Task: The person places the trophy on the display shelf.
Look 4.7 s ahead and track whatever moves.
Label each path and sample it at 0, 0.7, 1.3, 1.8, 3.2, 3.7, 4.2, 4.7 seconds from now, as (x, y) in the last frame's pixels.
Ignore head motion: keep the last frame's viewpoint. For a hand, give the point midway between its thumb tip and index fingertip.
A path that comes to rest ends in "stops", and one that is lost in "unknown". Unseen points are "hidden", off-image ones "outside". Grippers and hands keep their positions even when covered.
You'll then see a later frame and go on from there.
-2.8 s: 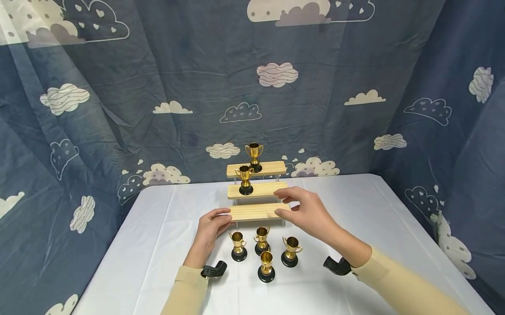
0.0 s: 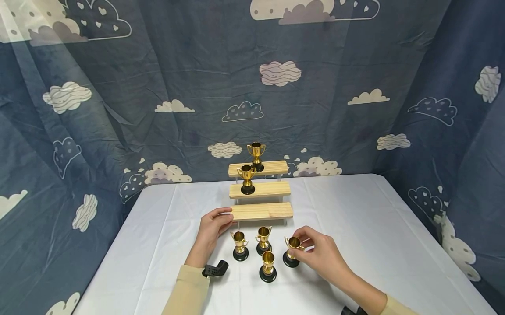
small gold trophy with black base: (293, 252) (293, 251) (294, 249) (292, 247) (291, 236) (289, 233) (287, 228) (284, 223)
right hand: (298, 244) (299, 242) (299, 239) (298, 235) (297, 225) (295, 222) (293, 217) (290, 212)

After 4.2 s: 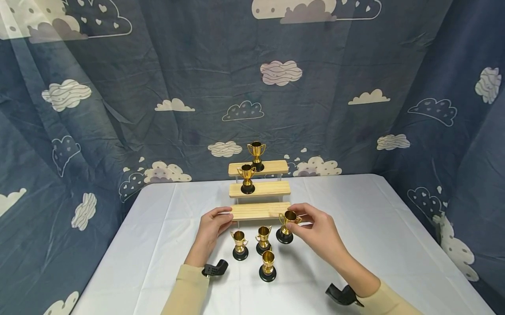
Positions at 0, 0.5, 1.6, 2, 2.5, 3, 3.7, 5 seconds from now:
small gold trophy with black base: (287, 227) (284, 223) (280, 207) (279, 201) (277, 196) (276, 190) (273, 184) (267, 179)
right hand: (293, 217) (290, 211) (287, 195) (284, 190) (283, 184) (282, 178) (278, 172) (273, 168)

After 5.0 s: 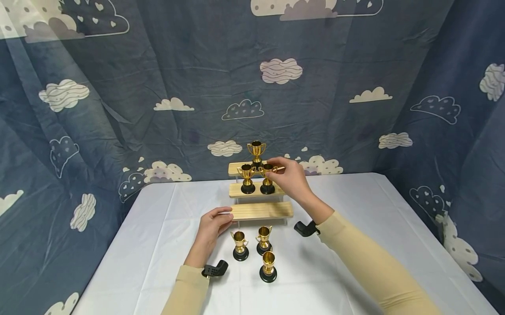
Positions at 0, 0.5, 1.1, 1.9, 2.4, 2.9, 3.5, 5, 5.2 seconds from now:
right hand: (273, 167) (273, 167) (273, 166) (279, 165) (284, 166) (289, 170) (292, 180) (283, 219) (281, 225)

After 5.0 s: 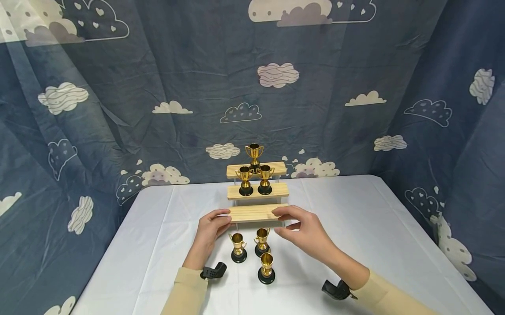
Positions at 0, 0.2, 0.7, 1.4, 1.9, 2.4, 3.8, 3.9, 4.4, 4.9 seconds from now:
right hand: (281, 220) (279, 226) (274, 241) (271, 251) (271, 256) (271, 260) (270, 258) (270, 257) (269, 254) (267, 250)

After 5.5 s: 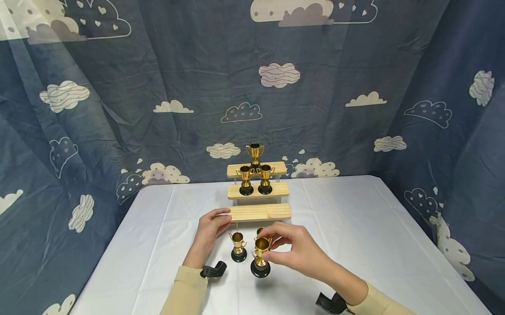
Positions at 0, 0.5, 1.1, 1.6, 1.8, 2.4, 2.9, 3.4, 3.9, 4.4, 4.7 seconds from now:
small gold trophy with black base: (261, 257) (260, 253) (258, 244) (257, 235) (256, 233) (253, 225) (252, 217) (248, 210) (245, 203) stops
right hand: (267, 244) (267, 240) (265, 231) (265, 223) (264, 220) (261, 212) (260, 206) (256, 199) (251, 193) stops

